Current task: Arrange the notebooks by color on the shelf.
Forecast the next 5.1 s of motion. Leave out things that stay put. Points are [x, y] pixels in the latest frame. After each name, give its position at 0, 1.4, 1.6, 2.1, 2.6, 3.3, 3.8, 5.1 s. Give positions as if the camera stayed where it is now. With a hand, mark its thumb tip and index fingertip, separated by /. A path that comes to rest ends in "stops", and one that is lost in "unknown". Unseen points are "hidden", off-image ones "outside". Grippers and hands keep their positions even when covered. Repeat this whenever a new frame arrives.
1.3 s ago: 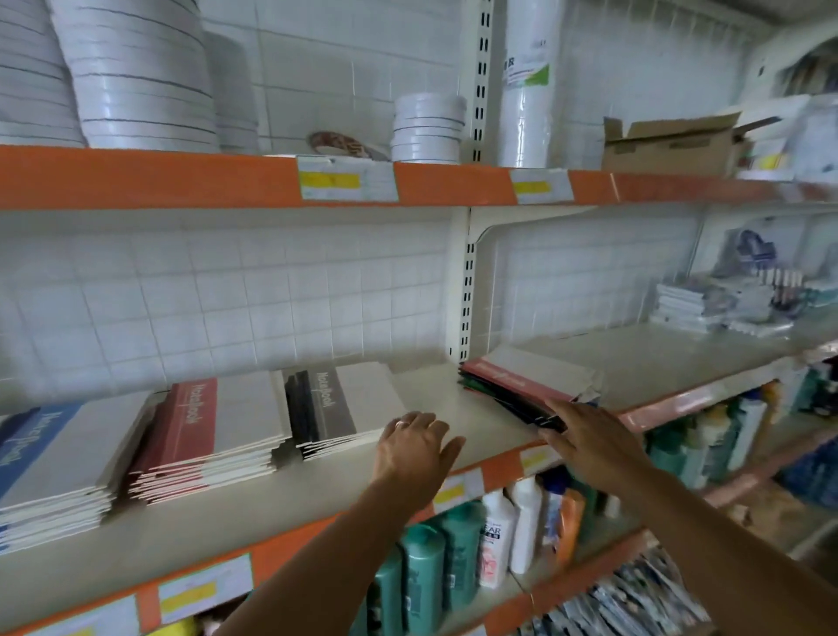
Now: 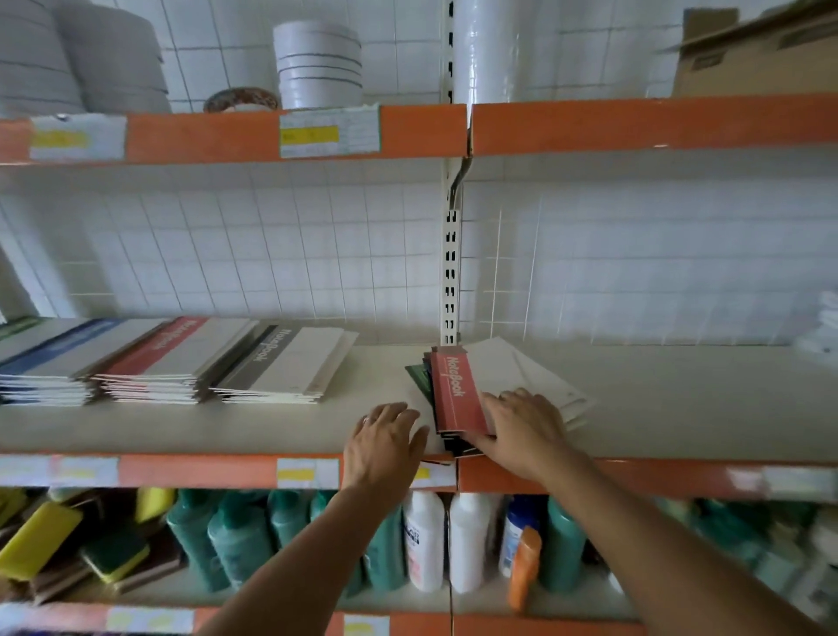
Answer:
red-striped notebook: [487, 386] [529, 365] [533, 367] [539, 365] [495, 343] [371, 337] [261, 325] [177, 347]
gray-striped notebook: hidden [501, 406] [511, 407] [508, 400] [408, 364] [291, 359] [284, 362] [284, 362]
left hand: [427, 418]/[422, 402] [506, 434]/[504, 429] [538, 468]/[519, 425] [533, 424]/[529, 418] [414, 401]/[429, 400] [286, 393]/[288, 383] [159, 371]/[168, 362] [125, 353]/[139, 340]
right hand: [459, 425]/[478, 398] [561, 395]/[528, 342] [570, 396]/[534, 341] [572, 400]/[544, 343] [537, 379]/[508, 323] [393, 360]/[362, 319] [280, 347]/[235, 300] [196, 371]/[238, 341]

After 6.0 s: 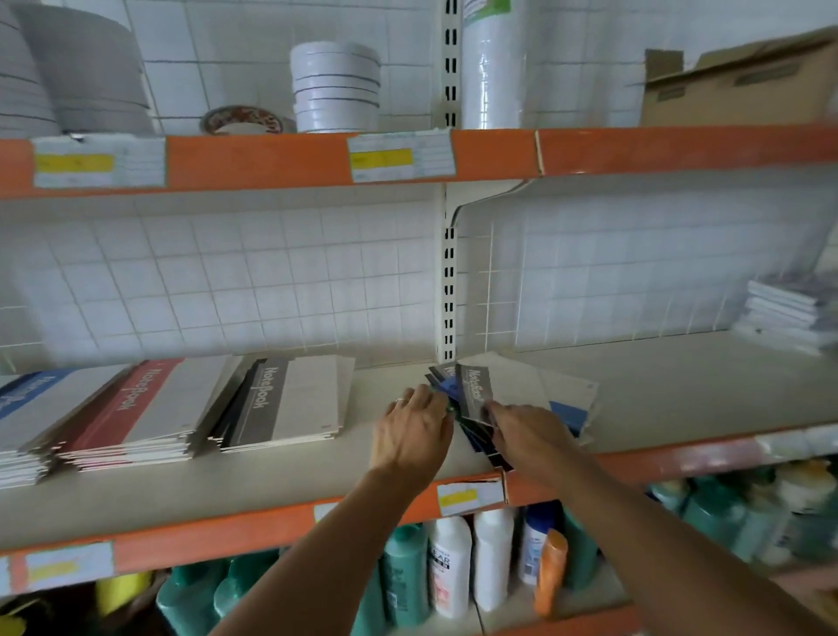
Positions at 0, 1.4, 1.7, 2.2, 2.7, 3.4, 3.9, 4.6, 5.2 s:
gray-striped notebook: [504, 391] [553, 381] [518, 369] [372, 374] [285, 401] [285, 386] stops
blue-striped notebook: [566, 407] [500, 407] [470, 406] [256, 419] [25, 470] outside [23, 414] stops
left hand: [451, 407]/[449, 399] [539, 446]/[523, 421] [488, 427]/[492, 409] [228, 478]/[266, 447] outside/[16, 489] outside outside/[19, 431] [168, 440]/[179, 430] [447, 457]/[439, 456]
right hand: [492, 423]/[486, 406] [583, 413]/[546, 372] [558, 385]/[522, 343] [405, 404]/[349, 363] [260, 449]/[240, 414] [233, 435]/[253, 394] [233, 424]/[257, 399] [317, 425]/[348, 397] [553, 448]/[547, 409]

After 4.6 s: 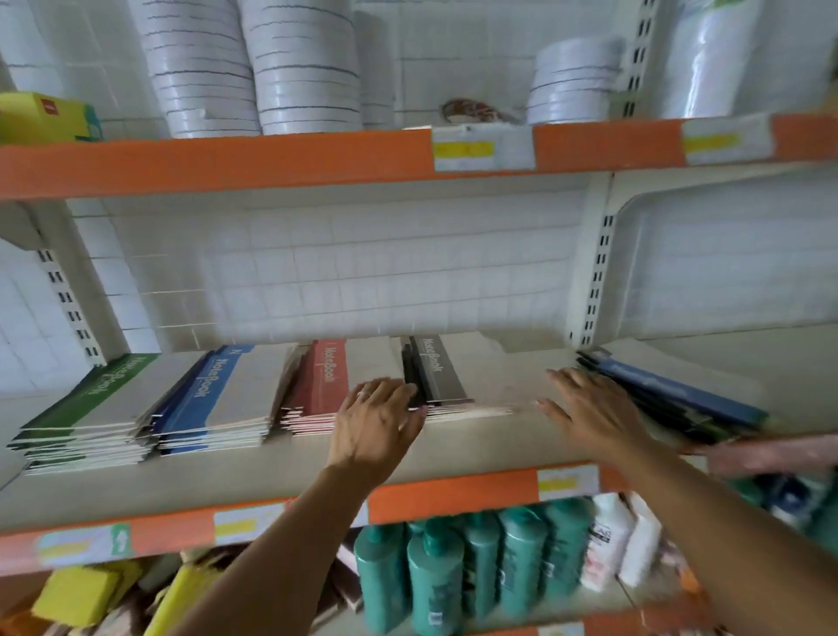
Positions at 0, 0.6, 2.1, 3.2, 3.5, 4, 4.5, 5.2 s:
blue-striped notebook: [681, 379] [681, 379] [651, 370] [678, 359] [662, 358] [581, 341] [561, 347] [387, 349]
gray-striped notebook: hidden hidden [666, 349] [688, 396] [664, 395] [481, 366] [471, 369] [470, 369]
left hand: [416, 405]/[405, 398] [673, 428]/[648, 429] [696, 380]/[675, 392] [706, 428]/[701, 412] [701, 422]/[687, 414] [491, 423]/[501, 394] [516, 389]/[487, 372] [255, 433]/[232, 426]
right hand: [531, 397]/[542, 373] [757, 425]/[737, 389] [710, 392]/[683, 364] [763, 382]/[724, 337] [746, 384]/[711, 338] [647, 361]/[610, 322] [610, 362]/[571, 325] [422, 371]/[374, 332]

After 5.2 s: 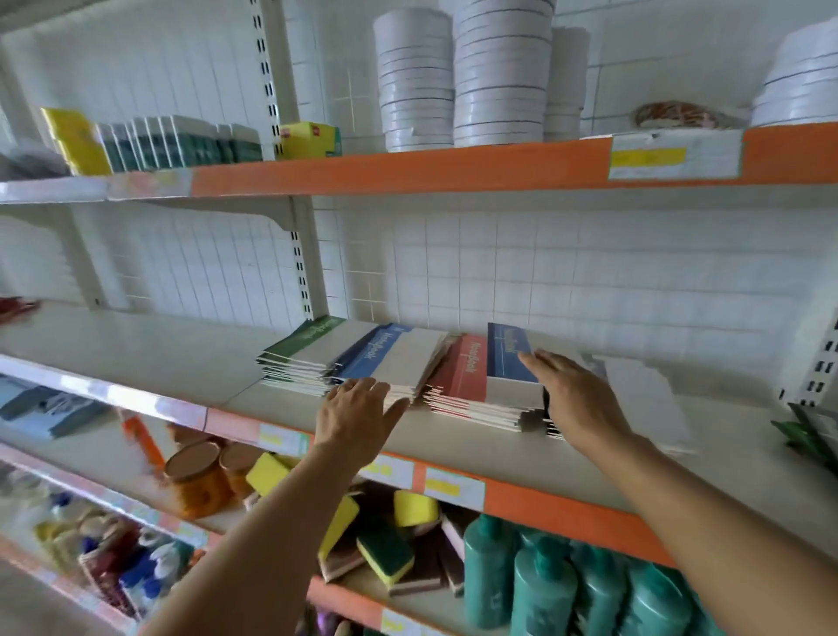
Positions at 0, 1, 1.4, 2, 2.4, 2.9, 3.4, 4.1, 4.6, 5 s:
blue-striped notebook: [530, 355] [394, 354] stops
left hand: [402, 397]/[386, 387] [318, 351]/[317, 347] [321, 358]/[324, 356] [430, 406]/[435, 396] [662, 501]/[638, 476] outside outside outside outside outside
right hand: [561, 383]/[520, 334] [356, 373]/[362, 350] [357, 373]/[368, 344] [492, 439]/[516, 436] [812, 575]/[832, 537] outside outside outside outside outside

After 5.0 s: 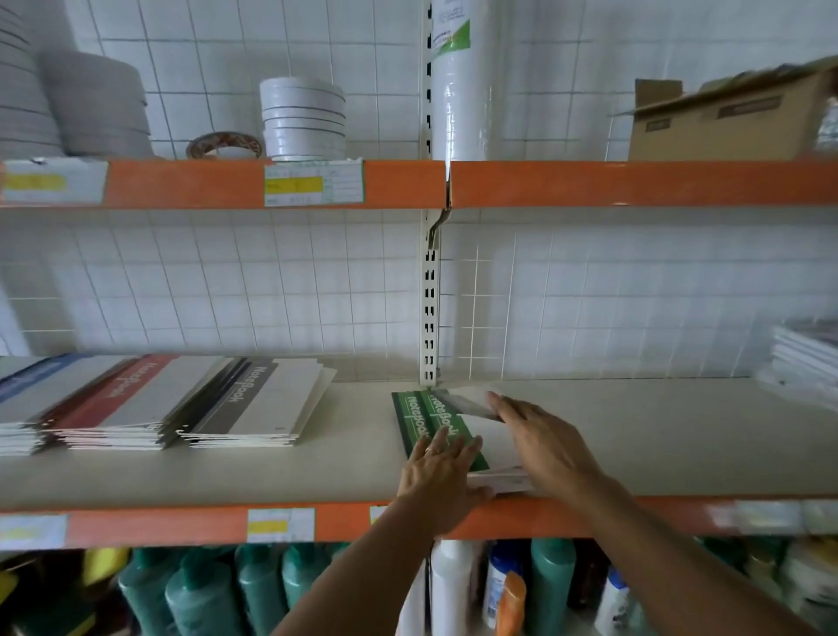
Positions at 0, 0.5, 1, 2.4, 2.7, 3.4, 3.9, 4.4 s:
gray-striped notebook: [478, 405] [485, 409] [501, 409] [275, 398] [249, 398] [255, 393] stops
green-striped notebook: [469, 439] [464, 459] [465, 441] [165, 435] [86, 439] outside outside outside
left hand: [492, 481]/[478, 426] [476, 502]/[462, 453] [470, 459]/[463, 455] [62, 494]/[122, 463] outside/[3, 465] outside outside outside
right hand: [521, 433]/[488, 380] [525, 452]/[492, 391] [535, 447]/[503, 389] [296, 426]/[255, 379] [246, 437]/[212, 403] [202, 421]/[207, 397] [28, 409]/[68, 398] outside/[58, 401]

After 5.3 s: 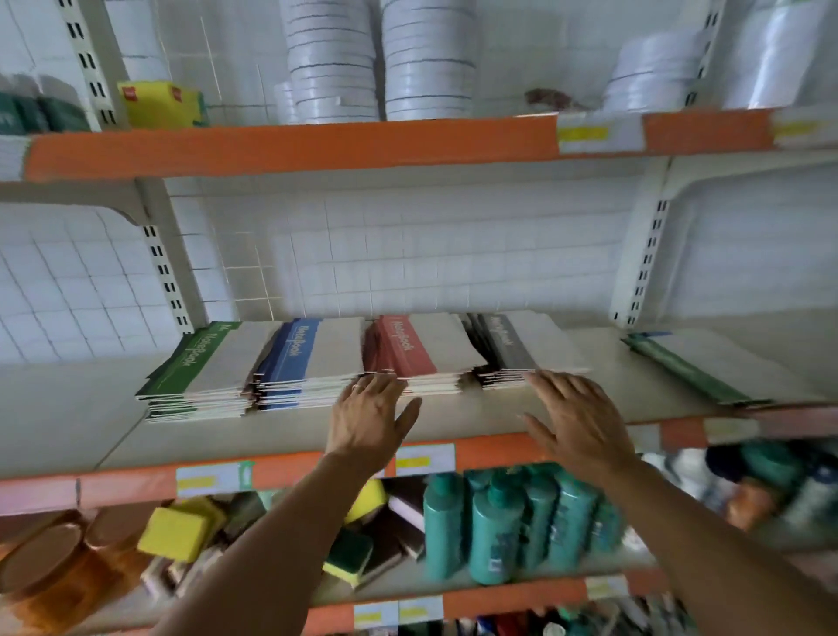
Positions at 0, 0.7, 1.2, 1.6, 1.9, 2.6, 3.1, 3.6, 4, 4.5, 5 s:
green-striped notebook: [720, 366] [720, 366] [720, 366] [729, 352] [721, 344] [773, 329] [789, 337] [760, 340] [688, 354] [506, 395] [408, 341]
blue-striped notebook: hidden hidden hidden hidden [736, 378] [747, 367] [766, 383] [702, 379] [582, 421] [379, 486] [295, 404]
left hand: [411, 400]/[398, 399] [670, 399]/[650, 395] [699, 367]/[679, 363] [713, 369]/[693, 382] [728, 348]/[706, 353] [791, 407]/[741, 357] [769, 410]/[767, 383] [725, 429]/[719, 402] [608, 508]/[611, 442] [381, 573]/[394, 510] [272, 477]/[301, 424]
right hand: [520, 409]/[531, 386] [783, 411]/[780, 374] [738, 398]/[731, 350] [736, 382]/[721, 366] [752, 367]/[720, 337] [833, 351]/[788, 313] [837, 361]/[798, 320] [813, 362]/[773, 320] [750, 365]/[696, 330] [574, 415]/[512, 372] [458, 357]/[410, 318]

